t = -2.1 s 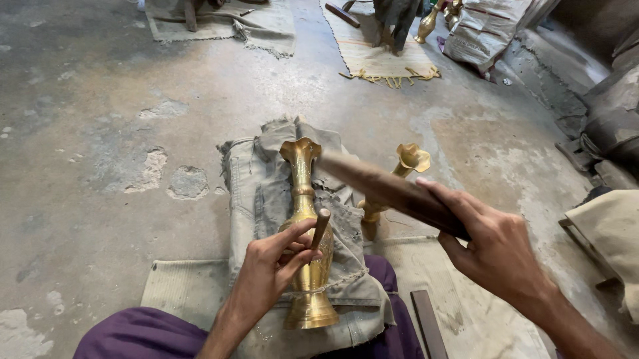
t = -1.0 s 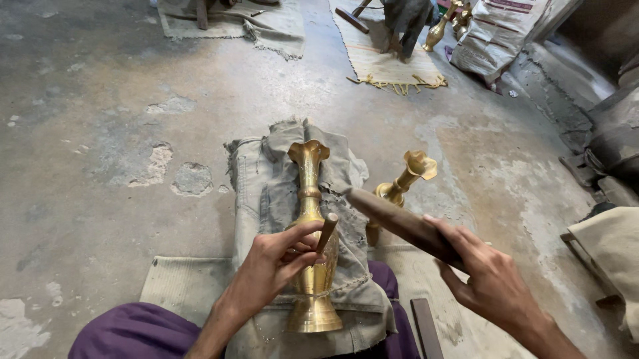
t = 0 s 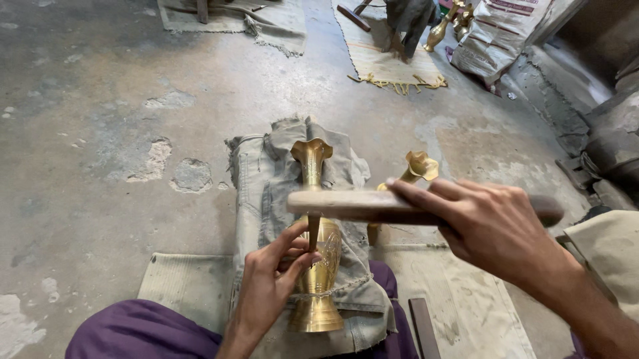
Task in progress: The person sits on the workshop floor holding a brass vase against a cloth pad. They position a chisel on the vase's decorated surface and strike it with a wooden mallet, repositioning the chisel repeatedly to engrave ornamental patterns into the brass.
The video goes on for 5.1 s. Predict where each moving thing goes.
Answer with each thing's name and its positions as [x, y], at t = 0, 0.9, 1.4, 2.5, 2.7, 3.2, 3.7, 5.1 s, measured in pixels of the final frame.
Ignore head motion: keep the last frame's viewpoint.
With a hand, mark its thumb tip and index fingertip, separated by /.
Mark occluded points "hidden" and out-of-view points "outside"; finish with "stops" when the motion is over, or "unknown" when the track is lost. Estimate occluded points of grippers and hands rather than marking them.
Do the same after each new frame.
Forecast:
wooden mallet stick: [419, 207] [366, 190] [363, 191] [397, 198] [397, 208] [347, 279] [365, 279] [422, 327]
small engraving chisel: [313, 233] [281, 252] [279, 253] [294, 242] [297, 238] [254, 279] [283, 257] [353, 276]
left hand: [315, 255]/[310, 220] [301, 261]/[273, 241] [301, 260]/[270, 241] [304, 256]/[286, 228] [307, 257]/[292, 227] [278, 287]/[250, 264] [301, 275]/[285, 244] [334, 278]/[362, 266]
right hand: [435, 216]/[400, 174] [373, 198]/[323, 167] [378, 191]/[332, 167] [408, 193]/[366, 171] [421, 206]/[388, 181] [340, 338]/[350, 291] [349, 332]/[357, 294] [373, 349]/[389, 341]

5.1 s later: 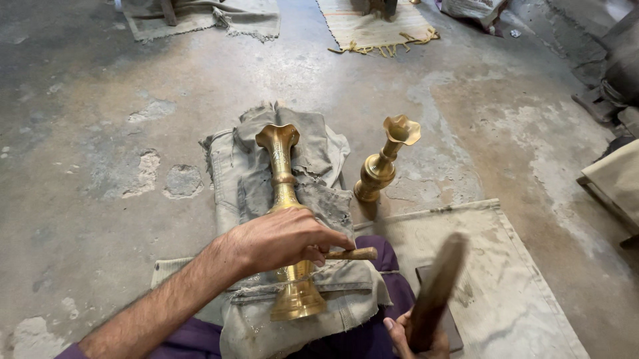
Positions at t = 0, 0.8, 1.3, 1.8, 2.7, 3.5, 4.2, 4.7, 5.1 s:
wooden mallet stick: [435, 294] [407, 264] [407, 241] [414, 257] [350, 173] [333, 195] [375, 206] [367, 217] [400, 210]
small engraving chisel: [344, 255] [339, 240] [336, 232] [340, 250] [278, 232] [271, 243] [279, 248] [323, 220] [328, 226]
left hand: [325, 260]/[353, 244] [323, 256]/[340, 229] [321, 252]/[336, 219] [324, 262]/[347, 236] [294, 245]/[274, 221] [290, 253]/[268, 235] [292, 252]/[277, 236] [317, 245]/[319, 207] [319, 249]/[324, 212]
right hand: [388, 321]/[404, 312] [414, 302]/[425, 284] [434, 283]/[437, 246] [432, 289]/[439, 257] [381, 183]/[346, 146] [369, 200]/[321, 163] [392, 201]/[349, 179] [400, 244]/[385, 208] [414, 229]/[412, 198]

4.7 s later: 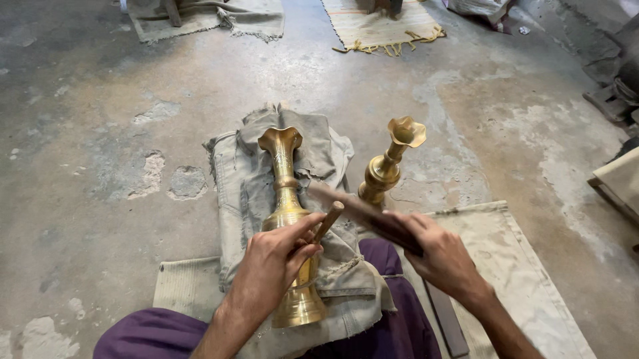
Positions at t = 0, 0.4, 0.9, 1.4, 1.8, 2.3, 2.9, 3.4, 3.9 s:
wooden mallet stick: [371, 219] [404, 213] [390, 215] [420, 225] [441, 219] [458, 243] [416, 280] [383, 257] [409, 214]
small engraving chisel: [326, 223] [331, 229] [333, 227] [337, 231] [343, 235] [350, 244] [357, 267] [333, 229] [334, 230]
left hand: [320, 249]/[323, 211] [322, 253]/[328, 215] [325, 249]/[330, 216] [325, 253]/[335, 220] [328, 257]/[344, 219] [332, 265]/[352, 236] [331, 265]/[356, 252] [322, 254]/[332, 216] [324, 254]/[332, 218]
right hand: [405, 247]/[390, 211] [419, 232]/[417, 201] [421, 239]/[418, 212] [424, 244]/[421, 217] [422, 255]/[426, 230] [423, 270]/[436, 249] [416, 293]/[425, 280] [404, 288]/[400, 245] [438, 249]/[437, 203]

